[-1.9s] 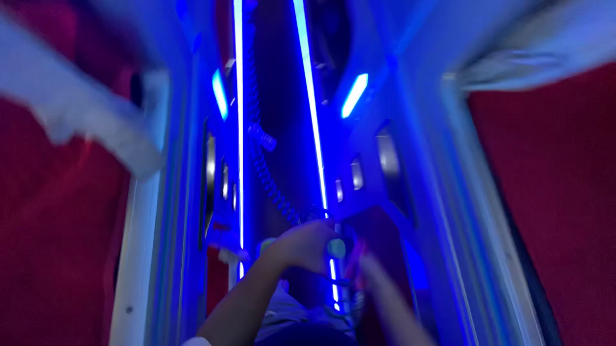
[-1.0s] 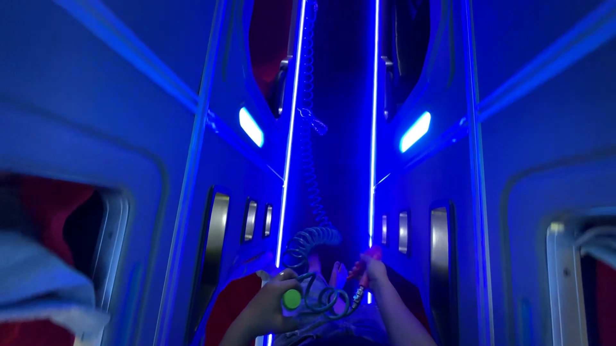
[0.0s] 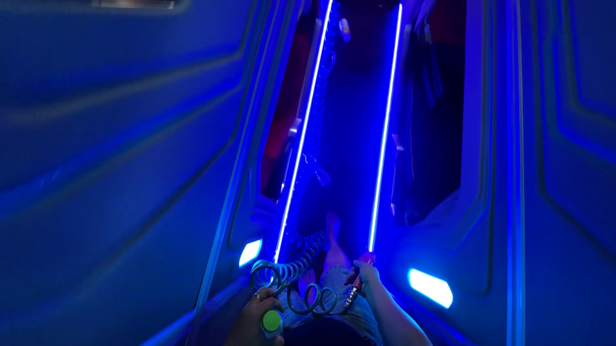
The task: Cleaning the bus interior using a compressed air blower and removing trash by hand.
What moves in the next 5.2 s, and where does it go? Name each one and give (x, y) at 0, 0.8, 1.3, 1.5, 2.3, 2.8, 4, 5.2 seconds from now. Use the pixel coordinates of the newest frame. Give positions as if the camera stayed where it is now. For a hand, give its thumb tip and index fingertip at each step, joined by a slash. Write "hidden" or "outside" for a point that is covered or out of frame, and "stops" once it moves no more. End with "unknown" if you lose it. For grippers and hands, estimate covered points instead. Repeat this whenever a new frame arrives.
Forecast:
red air blow gun: (364, 269) (390, 171) (345, 132) (334, 140) (323, 265) (349, 258) (308, 214) (374, 95)
blue coiled air hose: (294, 264) (336, 128) (346, 68) (327, 77) (285, 227) (310, 243) (297, 153) (341, 30)
green drink bottle: (271, 322) (327, 161) (338, 103) (326, 121) (278, 292) (308, 302) (276, 211) (339, 51)
left hand: outside/(276, 343) (335, 171)/(334, 155) (342, 114)/(343, 99) (330, 131)/(330, 119) (280, 305)/(284, 286) (311, 315)/(311, 293) (282, 220)/(281, 204) (344, 57)/(344, 47)
right hand: (354, 259)/(354, 264) (388, 161)/(383, 166) (352, 139)/(345, 136) (340, 141)/(340, 140) (324, 272)/(327, 269) (351, 266)/(347, 259) (314, 215)/(317, 211) (369, 104)/(374, 100)

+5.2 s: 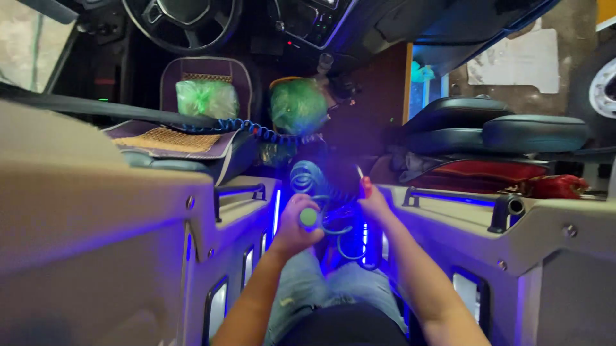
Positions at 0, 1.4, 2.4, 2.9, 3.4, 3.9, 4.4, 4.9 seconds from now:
red air blow gun: (365, 186) (398, 82) (456, 4) outside outside outside outside outside
blue coiled air hose: (308, 180) (330, 79) (363, 48) outside outside outside outside outside
green drink bottle: (309, 218) (320, 89) (346, 48) outside outside outside outside outside
left hand: (318, 229)/(315, 210) (328, 88)/(330, 73) (359, 37)/(359, 26) outside outside outside outside outside
right hand: (360, 203)/(366, 190) (386, 92)/(395, 76) (440, 14)/outside outside outside outside outside outside

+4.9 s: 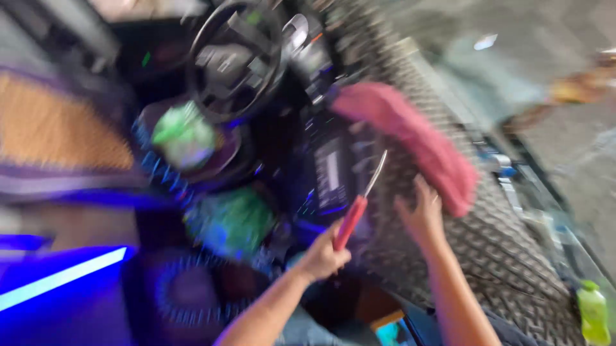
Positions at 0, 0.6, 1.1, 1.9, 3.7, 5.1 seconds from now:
red air blow gun: (351, 219) (210, 252) (258, 224) (281, 193) (135, 309) (215, 279)
blue coiled air hose: (173, 293) (141, 270) (119, 255) (168, 261) (132, 269) (177, 250)
yellow basket lined with green bag: (231, 223) (231, 223) (231, 223) (257, 226) hidden outside
black kettle: (288, 258) (288, 258) (288, 258) (288, 258) (288, 258) (304, 272)
left hand: (347, 254)/(354, 217) (229, 282)/(221, 256) (242, 256)/(242, 242) (228, 234)/(223, 242) unknown
right hand: (398, 201)/(418, 176) (336, 188)/(353, 162) (250, 237)/(256, 217) (278, 200)/(279, 202) (132, 318)/(131, 311) (302, 283)/(308, 281)

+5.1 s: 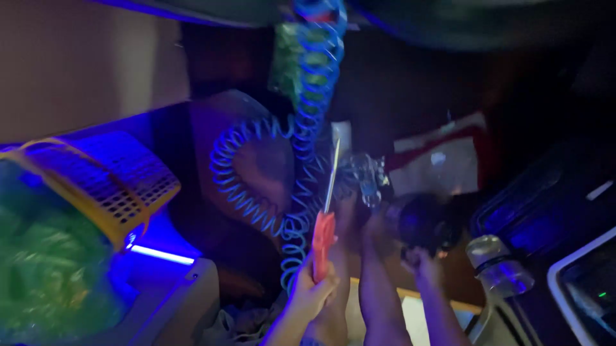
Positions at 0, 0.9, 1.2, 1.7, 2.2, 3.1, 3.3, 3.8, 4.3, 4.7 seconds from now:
red air blow gun: (322, 240) (137, 184) outside (176, 256) (261, 164) (278, 146) (260, 175) (105, 273) hidden outside
blue coiled air hose: (279, 183) (202, 227) (136, 227) (196, 191) (273, 188) (292, 176) (293, 171) (209, 265) outside outside
black kettle: (424, 223) (195, 165) (133, 118) (117, 130) stops
red and white cloth: (441, 159) (441, 159) (441, 159) (441, 159) (441, 159) (413, 308) (419, 317) (419, 276) (422, 323) outside
left hand: (335, 279)/(328, 243) (152, 200)/(139, 182) (17, 204)/(12, 185) (204, 268)/(202, 255) (262, 181)/(258, 158) (277, 164)/(271, 161) (260, 195)/(258, 190) (136, 319)/(129, 322) outside outside
right hand: (418, 249)/(425, 245) (201, 214)/(203, 199) (154, 161)/(155, 137) (166, 177)/(166, 152) (412, 191)/(415, 169) (383, 205)/(382, 205) (395, 276)/(401, 271) (422, 316)/(437, 297) outside/(436, 336) outside

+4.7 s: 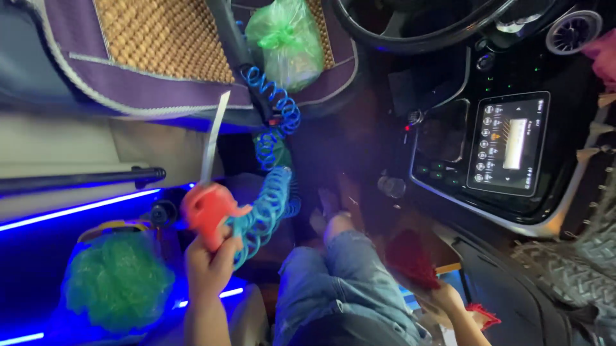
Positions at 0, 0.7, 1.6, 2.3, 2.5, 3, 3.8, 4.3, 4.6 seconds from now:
red air blow gun: (212, 211) (230, 116) (319, 110) outside outside outside outside outside outside
blue coiled air hose: (269, 202) (227, 174) (233, 172) outside outside outside outside outside outside
red and white cloth: (416, 261) (335, 223) outside hidden hidden hidden hidden hidden hidden
left hand: (232, 241)/(232, 240) (258, 168)/(254, 150) (300, 136)/(296, 117) outside outside outside outside outside outside
right hand: (430, 283)/(429, 276) (325, 246)/(325, 245) (293, 151)/(312, 103) outside outside outside outside outside outside

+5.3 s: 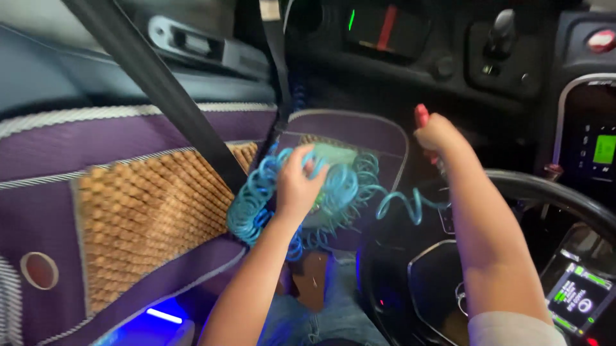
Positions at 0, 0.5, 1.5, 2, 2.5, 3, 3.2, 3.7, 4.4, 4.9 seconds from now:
red air blow gun: (423, 118) (439, 122) (442, 131) (351, 217) (372, 285) (360, 309) (319, 320) (283, 281) (340, 323) hidden
blue coiled air hose: (274, 187) (277, 179) (277, 180) (268, 194) (264, 221) (264, 225) (261, 221) (264, 221) (270, 229) (265, 238)
left hand: (327, 169)/(313, 149) (319, 156)/(318, 129) (358, 227)/(351, 192) (308, 248)/(316, 226) (313, 275)/(321, 269) (312, 278)/(315, 274) (309, 257)/(310, 257) (289, 253)/(291, 250) (312, 285)/(311, 278) (308, 333)/(307, 324)
right hand: (417, 135)/(423, 139) (431, 136)/(435, 139) (426, 131)/(425, 134) (343, 229)/(358, 210) (366, 276)/(369, 271) (346, 305)/(353, 302) (311, 319)/(320, 306) (292, 291)/(287, 277) (328, 324)/(336, 309) (292, 309)/(297, 305)

